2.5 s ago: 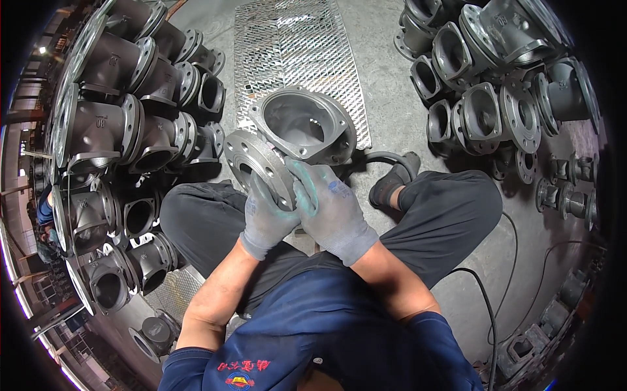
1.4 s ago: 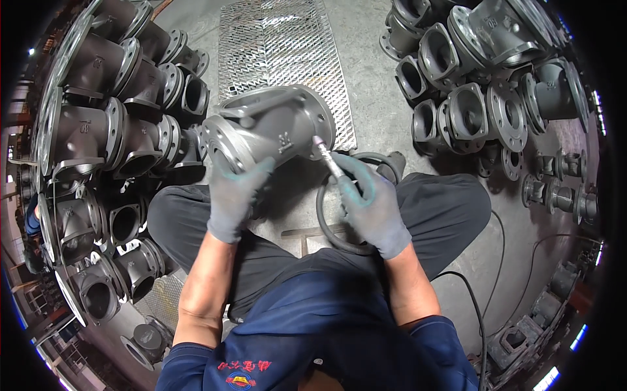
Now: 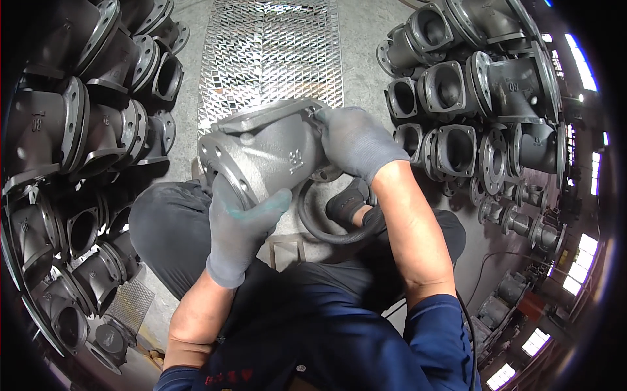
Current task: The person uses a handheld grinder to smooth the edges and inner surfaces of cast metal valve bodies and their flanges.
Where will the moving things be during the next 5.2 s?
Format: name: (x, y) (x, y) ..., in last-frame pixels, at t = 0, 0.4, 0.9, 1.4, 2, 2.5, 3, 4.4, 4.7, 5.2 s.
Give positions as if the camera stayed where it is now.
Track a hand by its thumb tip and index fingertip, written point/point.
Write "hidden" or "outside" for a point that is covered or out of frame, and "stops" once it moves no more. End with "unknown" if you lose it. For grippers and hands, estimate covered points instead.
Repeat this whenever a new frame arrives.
gray cast metal flanged valve body: (266, 149) (299, 155) (289, 144) (289, 158) (288, 150) (290, 151) (287, 147) (284, 149) (279, 149) (279, 148)
handheld pencil grinder with hose: (321, 121) (381, 152) (349, 130) (356, 130) (334, 171) (325, 155) (316, 148) (329, 170) (331, 151) (353, 146)
left hand: (284, 191)/(261, 166) (307, 222)/(287, 170) (298, 165)/(274, 134) (284, 216)/(262, 146) (270, 150)/(258, 128) (268, 148)/(257, 128) (260, 144)/(253, 129) (263, 129)/(253, 122) (264, 130)/(253, 126) (261, 116)/(253, 129)
right hand: (329, 133)/(325, 124) (381, 158)/(379, 145) (350, 131)/(342, 124) (359, 134)/(349, 124) (338, 183)/(337, 157) (327, 165)/(326, 141) (318, 163)/(318, 134) (332, 181)/(328, 157) (334, 165)/(329, 143) (353, 150)/(353, 129)

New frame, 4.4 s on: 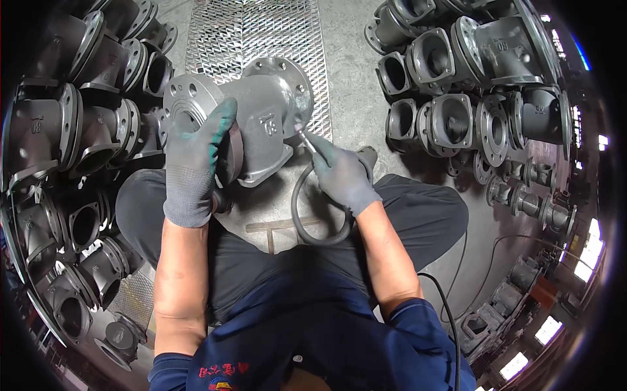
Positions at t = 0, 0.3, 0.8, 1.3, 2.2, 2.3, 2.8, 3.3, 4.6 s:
gray cast metal flanged valve body: (245, 121) (241, 121) (242, 119) (250, 109) (155, 214) (142, 210) (135, 200) (134, 194) (134, 194)
handheld pencil grinder with hose: (311, 147) (311, 126) (331, 118) (318, 95) (176, 175) (152, 169) (159, 192) (256, 144) (496, 152)
left hand: (224, 105)/(222, 102) (226, 107)/(221, 106) (223, 94)/(221, 109) (233, 101)/(184, 90) (127, 213)/(133, 208) (117, 213)/(122, 209) (148, 202)/(128, 214) (148, 184)/(127, 182) (465, 105)/(464, 110)
right hand: (315, 157)/(309, 134) (314, 141)/(308, 120) (331, 123)/(330, 102) (286, 117)/(290, 99) (171, 195)/(178, 190) (153, 190)/(160, 184) (162, 204)/(163, 199) (236, 144)/(236, 137) (489, 144)/(483, 150)

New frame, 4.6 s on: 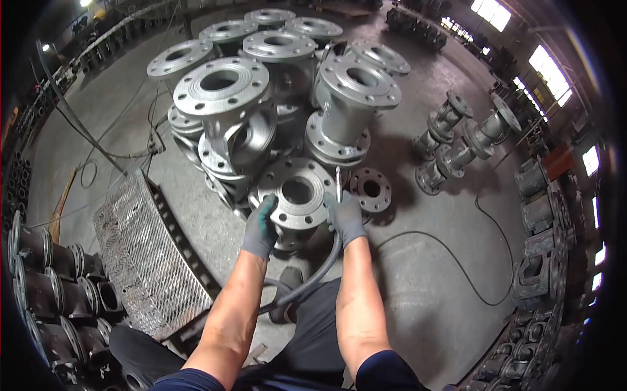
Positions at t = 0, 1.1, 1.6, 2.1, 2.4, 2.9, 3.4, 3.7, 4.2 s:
handheld pencil grinder with hose: (339, 189) (155, 298) (161, 282) (169, 282) (175, 282) (157, 250) (163, 256) (198, 289) (191, 282)
gray cast metal flanged valve body: (296, 205) (138, 319) (143, 307) (153, 306) (153, 305) (142, 295) stops
left hand: (267, 194)/(278, 193) (144, 311)/(143, 310) (147, 309)/(136, 297) (125, 324)/(128, 316) (135, 322)/(127, 310) (130, 310)/(118, 293) (128, 309)/(120, 296) stops
right hand: (323, 193)/(327, 201) (149, 306)/(157, 304) (152, 295)/(162, 292) (154, 302)/(162, 298) (162, 286)/(175, 290) (158, 259)/(161, 250) (166, 263)/(167, 256) (193, 295)/(195, 292) (184, 288)/(184, 279)

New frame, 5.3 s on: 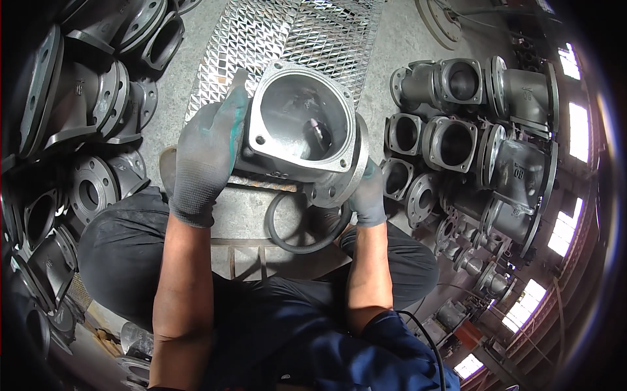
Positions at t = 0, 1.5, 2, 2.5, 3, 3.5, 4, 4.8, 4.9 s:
gray cast metal flanged valve body: (298, 131) (296, 131) (297, 131) (298, 131) (295, 127) (293, 137) (291, 143) stops
left hand: (233, 123)/(237, 88) (229, 120)/(237, 90) (231, 120)/(237, 89) (241, 121)/(246, 96) (234, 131)/(244, 98) (234, 140)/(234, 123) (233, 149)/(234, 131) stops
right hand: (336, 164)/(337, 149) (333, 168)/(336, 153) (333, 170)/(336, 155) (348, 174)/(349, 164) (356, 175)/(354, 165) (343, 177)/(343, 165) (342, 180)/(345, 165) (341, 172)/(341, 161) (341, 172)/(342, 162)

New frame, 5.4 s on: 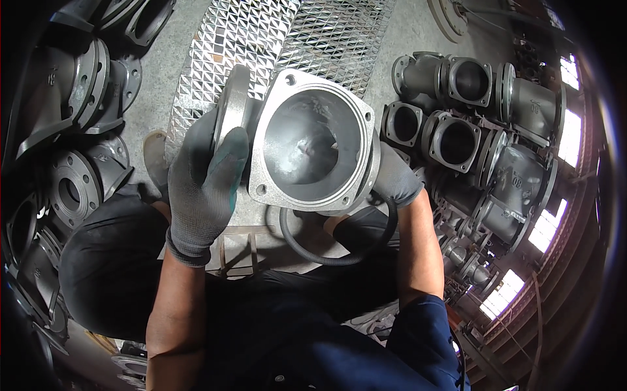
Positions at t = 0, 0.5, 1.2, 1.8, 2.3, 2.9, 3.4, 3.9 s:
handheld pencil grinder with hose: (361, 156) (359, 169) (364, 167) (376, 171) (380, 181) (385, 169) (351, 154) (354, 156)
gray cast metal flanged valve body: (304, 143) (302, 139) (309, 131) (310, 127) (312, 129) (328, 157) (324, 159) (319, 157)
left hand: (240, 147)/(234, 120) (239, 145)/(234, 115) (230, 141)/(241, 120) (243, 141)/(255, 113) (261, 143)/(254, 130) (287, 204)/(294, 162) (310, 214)/(274, 170) (304, 213)/(267, 166)
right hand: (348, 165)/(347, 153) (349, 174)/(347, 153) (358, 164)/(353, 155) (361, 166)/(358, 156) (379, 179)/(372, 172) (395, 187)/(387, 156) (360, 177)/(347, 151) (360, 175)/(351, 158)

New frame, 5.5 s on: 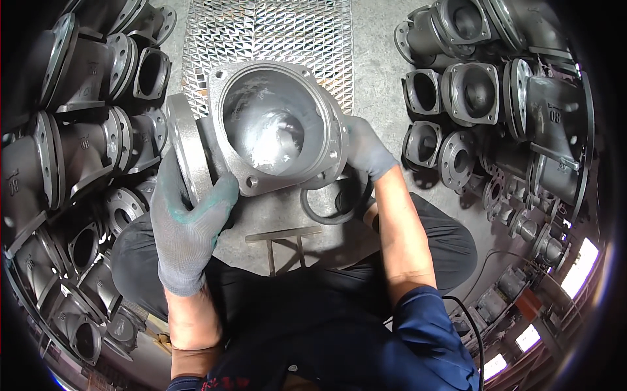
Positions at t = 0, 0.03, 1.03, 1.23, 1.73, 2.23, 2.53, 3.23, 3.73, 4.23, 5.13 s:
handheld pencil grinder with hose: (338, 137) (335, 139) (335, 128) (326, 118) (307, 105) (302, 120) (298, 115) (332, 133) (328, 127) (339, 119) (306, 145)
gray cast metal flanged valve body: (263, 135) (261, 135) (211, 145) (215, 146) (217, 146) (218, 163) (213, 154) (255, 161) (256, 177) (255, 167) (258, 180)
left hand: (227, 179)/(205, 143) (226, 180)/(204, 143) (165, 190)/(179, 176) (167, 191)/(180, 176) (173, 199)/(185, 178) (177, 215)/(182, 200) (201, 208)/(186, 190) (261, 252)/(218, 200) (275, 265)/(237, 228) (271, 255)/(223, 221) (279, 261)/(238, 225)
right hand: (319, 137)/(318, 124) (317, 141)/(316, 128) (347, 139)/(341, 128) (342, 129)/(335, 118) (313, 120)/(310, 105) (309, 149)/(308, 123) (309, 156)/(301, 118) (329, 133)/(319, 124) (329, 136)/(320, 127) (343, 126)/(339, 114) (323, 150)/(310, 139)

